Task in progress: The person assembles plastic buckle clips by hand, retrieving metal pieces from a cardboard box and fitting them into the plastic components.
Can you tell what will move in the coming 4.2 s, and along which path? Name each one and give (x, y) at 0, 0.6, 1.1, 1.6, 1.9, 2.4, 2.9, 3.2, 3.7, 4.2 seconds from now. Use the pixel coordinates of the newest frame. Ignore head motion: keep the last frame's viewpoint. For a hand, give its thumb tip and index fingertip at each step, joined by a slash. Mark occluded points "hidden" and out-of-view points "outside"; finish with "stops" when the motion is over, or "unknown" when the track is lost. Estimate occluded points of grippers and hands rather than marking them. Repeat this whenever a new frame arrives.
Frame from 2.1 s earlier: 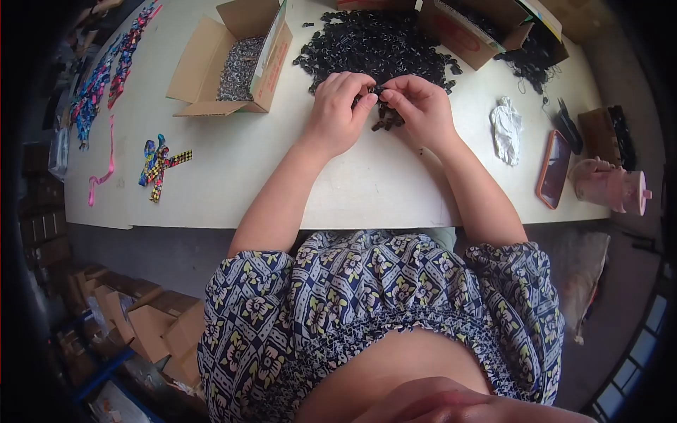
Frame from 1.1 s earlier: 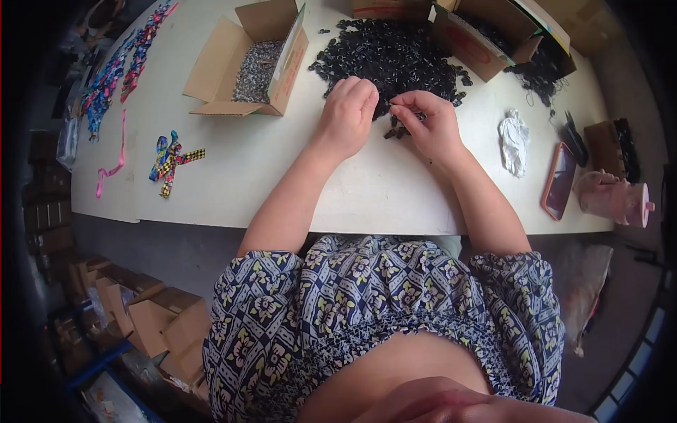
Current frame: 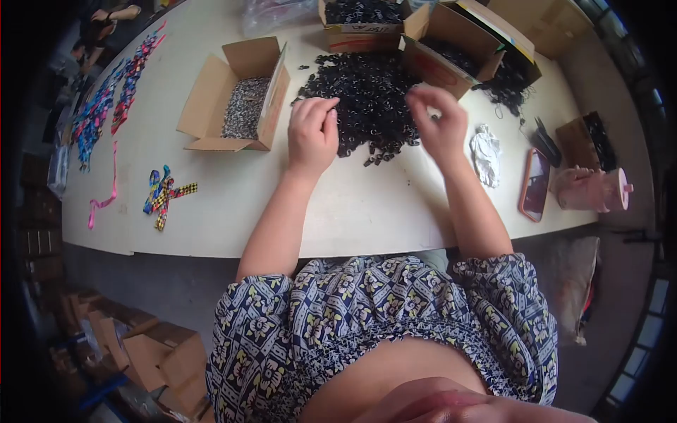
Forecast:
left hand: (333, 112)/(337, 102) (350, 133)/(354, 125) (358, 134)/(359, 122) (367, 133)/(364, 129) (368, 133)/(364, 129) (364, 132)/(362, 129) (365, 135)/(365, 131) (364, 135)/(364, 132) (364, 132)/(363, 130) (360, 130)/(360, 129)
right hand: (410, 99)/(413, 92) (395, 129)/(392, 121) (377, 129)/(377, 125) (374, 129)/(374, 126) (380, 123)/(378, 120) (375, 126)/(372, 124) (377, 126)/(376, 131) stops

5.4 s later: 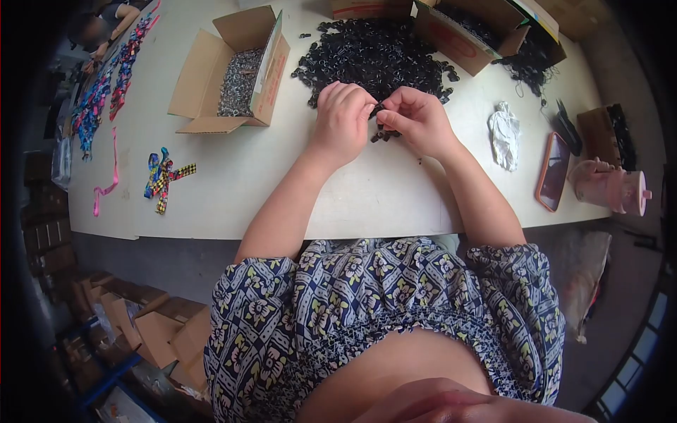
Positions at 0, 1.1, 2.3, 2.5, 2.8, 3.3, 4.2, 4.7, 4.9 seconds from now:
black plastic buckle clip: (378, 109) (383, 126) (384, 131) (384, 131) (385, 128) (388, 126) hidden hidden hidden
left hand: (368, 103)/(370, 103) (378, 131)/(373, 123) (378, 138)/(375, 129) (380, 139)/(375, 128) (380, 135)/(377, 122) (372, 121)/(371, 120) (362, 123)/(367, 108) (370, 122)/(369, 106) (370, 122)/(367, 107)
right hand: (379, 113)/(385, 114) (388, 130)/(390, 123) (390, 135)/(394, 131) (390, 136)/(393, 131) (391, 133)/(394, 128) (393, 131)/(395, 125) (486, 44)/(492, 36) (397, 117)/(395, 105) (392, 121)/(388, 105)

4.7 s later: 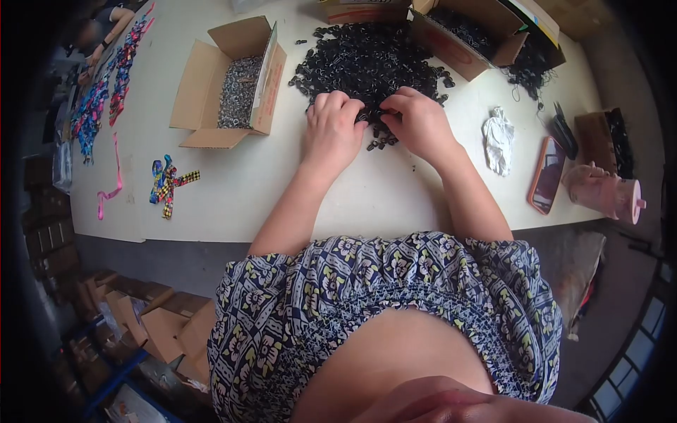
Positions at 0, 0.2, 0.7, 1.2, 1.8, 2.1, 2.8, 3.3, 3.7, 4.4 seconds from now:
right hand: (389, 119)/(387, 107) (384, 123)/(380, 107) (380, 116)/(380, 112) (371, 116)/(371, 110) (376, 121)/(378, 113) (374, 124)/(374, 113) (372, 131)/(367, 119) (379, 119)/(376, 116) (375, 121)/(373, 117) (380, 117)/(377, 120)

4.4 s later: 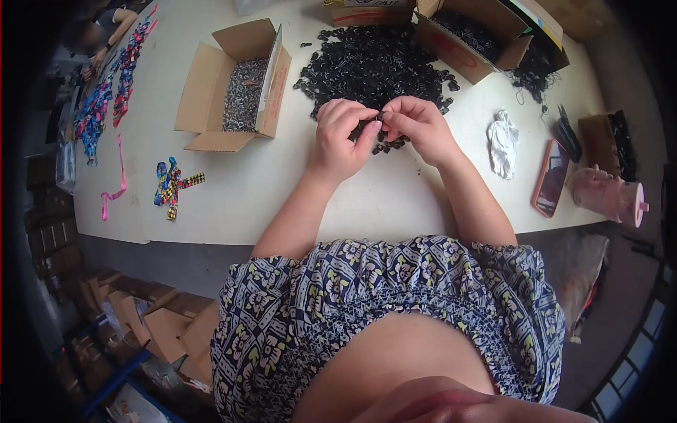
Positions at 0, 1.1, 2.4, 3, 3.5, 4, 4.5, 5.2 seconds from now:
left hand: (376, 122)/(372, 115) (374, 116)/(377, 111) (373, 117)/(370, 104) (372, 116)/(367, 108) (377, 116)/(371, 107) (377, 114)/(372, 105) (372, 113)/(365, 104) (315, 103)/(300, 81)
right hand: (385, 114)/(382, 117) (385, 117)/(385, 121) (381, 117)/(382, 109) (385, 112)/(387, 107) (386, 110)/(387, 105) (388, 109)/(387, 104) (388, 109)/(389, 104) (429, 74)/(432, 69)

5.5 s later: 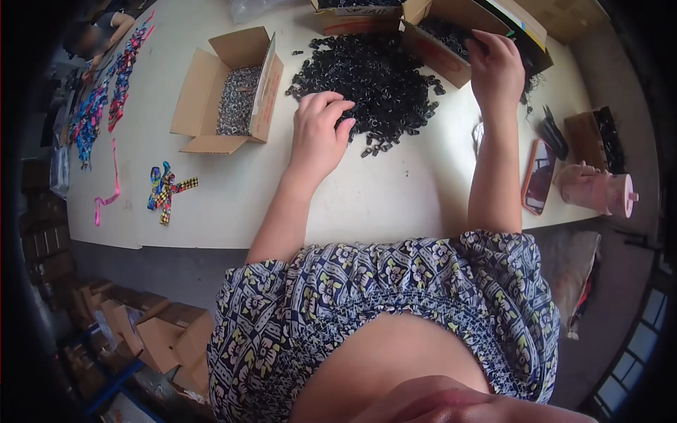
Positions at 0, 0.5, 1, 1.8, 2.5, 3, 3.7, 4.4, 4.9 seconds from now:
left hand: (348, 122)/(348, 106) (348, 123)/(350, 113) (358, 123)/(356, 113) (356, 120)/(356, 117) (356, 119)/(356, 116) (358, 120)/(358, 117) (355, 117)/(358, 114) (358, 116)/(357, 108) (362, 116)/(356, 108)
right hand: (472, 42)/(475, 34) (376, 124)/(371, 119) (368, 117)/(369, 115) (367, 122)/(368, 116) (364, 117)/(365, 119) (369, 121)/(370, 122) (368, 126)/(371, 122) (371, 113)/(372, 108) (371, 113)/(373, 109)

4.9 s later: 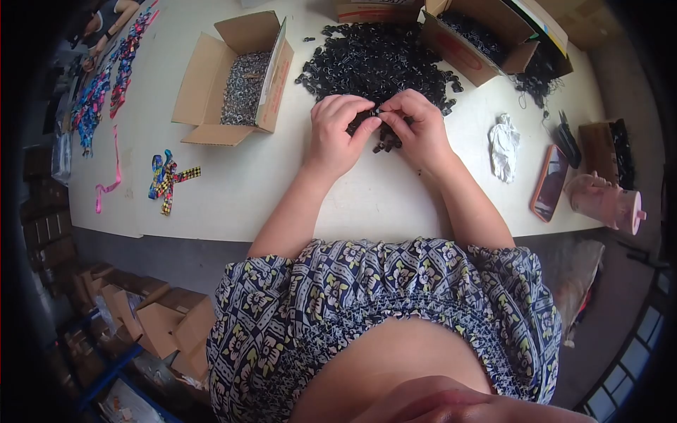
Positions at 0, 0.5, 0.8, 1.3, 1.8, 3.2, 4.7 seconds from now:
left hand: (374, 117)/(368, 109) (373, 119)/(368, 111) (374, 119)/(367, 107) (374, 119)/(366, 111) (375, 119)/(366, 113) (234, 104)/(220, 91) (378, 118)/(380, 112)

